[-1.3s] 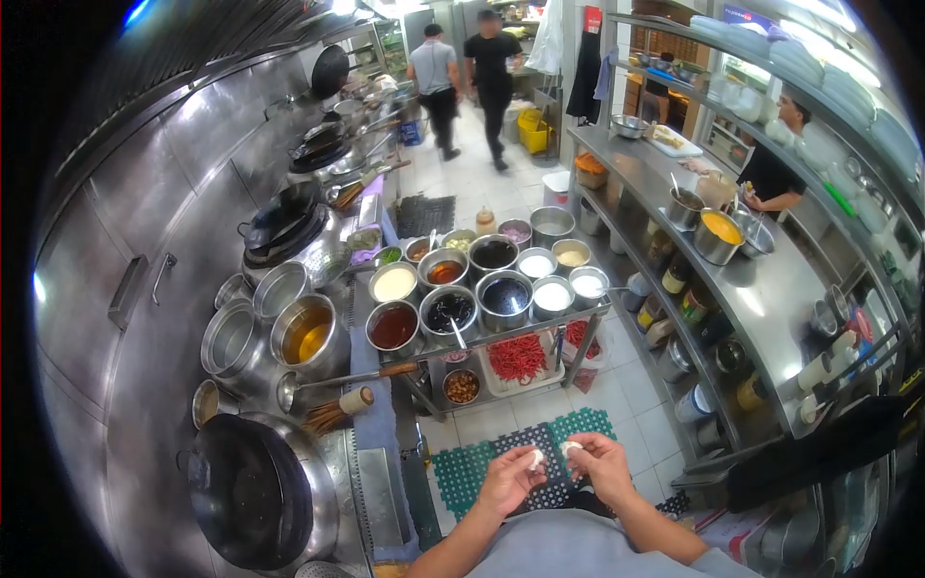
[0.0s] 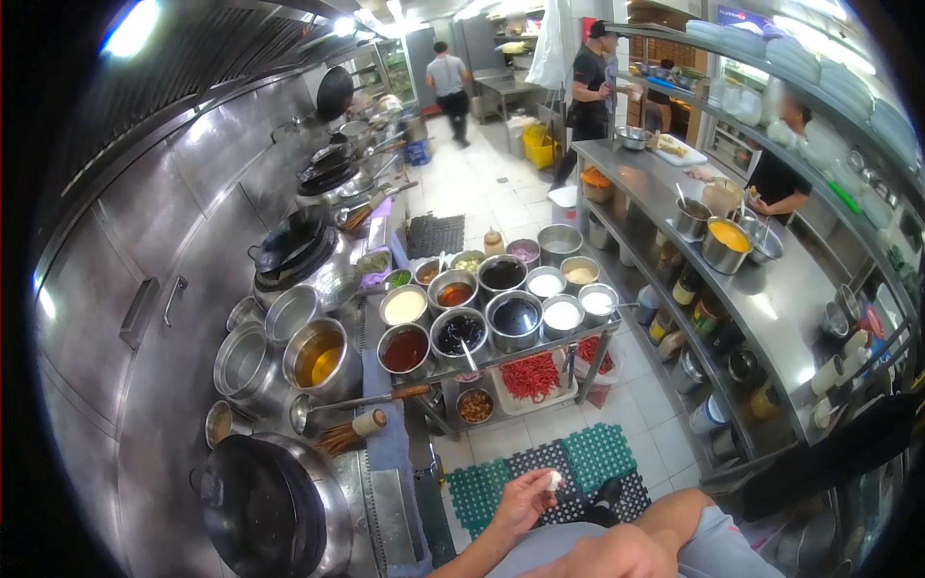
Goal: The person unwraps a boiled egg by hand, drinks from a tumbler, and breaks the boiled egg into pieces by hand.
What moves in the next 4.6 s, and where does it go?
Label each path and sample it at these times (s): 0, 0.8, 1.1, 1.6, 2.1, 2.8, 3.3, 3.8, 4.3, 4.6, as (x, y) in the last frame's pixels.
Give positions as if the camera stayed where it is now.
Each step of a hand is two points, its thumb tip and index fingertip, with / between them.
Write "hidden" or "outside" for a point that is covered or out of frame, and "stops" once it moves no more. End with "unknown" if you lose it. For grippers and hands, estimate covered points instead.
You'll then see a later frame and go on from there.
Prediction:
right hand: outside (525, 467)/(524, 455) (558, 480)/(554, 463) (560, 485)/(556, 471) (563, 486)/(562, 471) (557, 490)/(556, 477) (554, 490)/(553, 479) (559, 490)/(559, 478) stops

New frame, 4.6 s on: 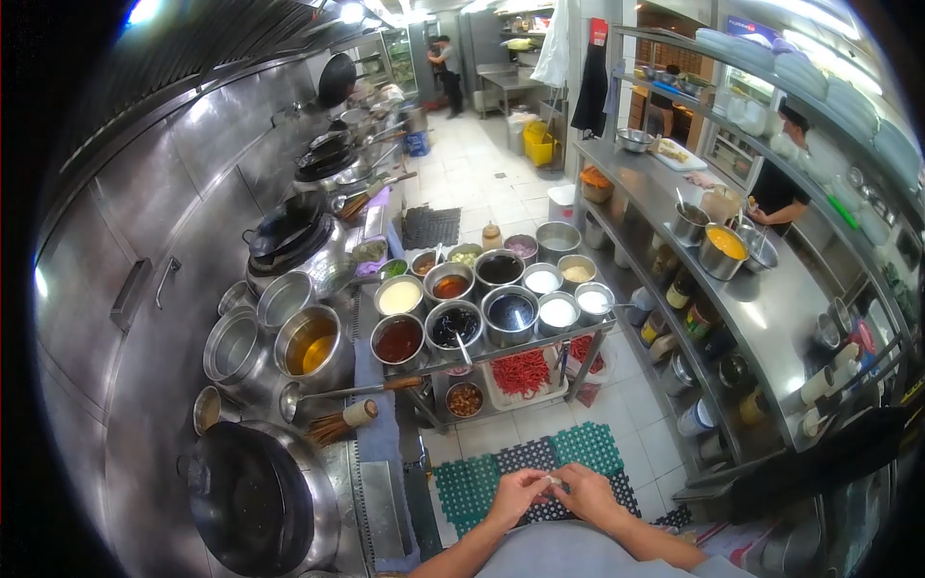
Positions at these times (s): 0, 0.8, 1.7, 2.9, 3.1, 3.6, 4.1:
white boiled egg piece: (554, 480) (551, 480) (559, 479) (557, 486) (559, 482) (569, 494) hidden
left hand: (547, 480)/(549, 477) (545, 478)/(549, 475) (546, 479)/(549, 476) outside outside/(587, 571) (445, 466)/(479, 468) (469, 468)/(498, 470)
right hand: (555, 489)/(555, 478) (555, 485)/(553, 476) (554, 484)/(553, 473) (562, 480)/(556, 480) (563, 476)/(556, 475) (583, 489)/(546, 483) (587, 562)/(549, 562)

